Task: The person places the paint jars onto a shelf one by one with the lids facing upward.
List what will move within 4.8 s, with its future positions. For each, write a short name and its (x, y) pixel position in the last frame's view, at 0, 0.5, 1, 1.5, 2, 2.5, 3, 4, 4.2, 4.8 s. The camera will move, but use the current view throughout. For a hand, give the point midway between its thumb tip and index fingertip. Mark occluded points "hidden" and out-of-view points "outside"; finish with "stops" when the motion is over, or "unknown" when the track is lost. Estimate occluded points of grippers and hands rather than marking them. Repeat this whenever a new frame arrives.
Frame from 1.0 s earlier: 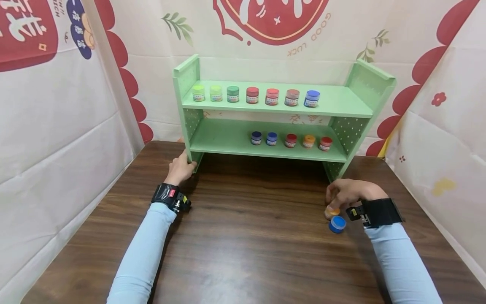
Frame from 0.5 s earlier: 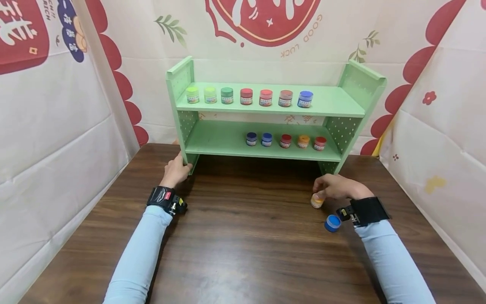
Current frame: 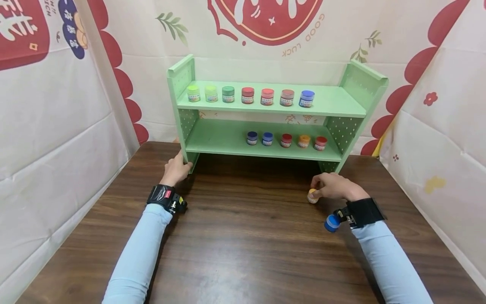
small yellow paint jar: (313, 196) (309, 195) (309, 194) (310, 193) (301, 187) (260, 155) (238, 135) stops
right hand: (318, 193) (315, 193) (316, 191) (317, 190) (308, 184) (265, 153) (243, 135) (241, 130) (250, 128) (314, 188)

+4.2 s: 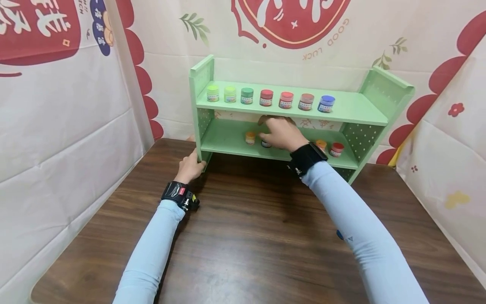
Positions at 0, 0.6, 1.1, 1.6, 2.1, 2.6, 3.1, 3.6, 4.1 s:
small blue paint jar: (339, 234) (339, 234) (345, 230) (313, 205) (304, 198) (302, 197) (303, 195) (298, 195) (255, 154)
right hand: (266, 130) (329, 194) (350, 228) (318, 202) (309, 193) (309, 197) (311, 192) (305, 191) (261, 153)

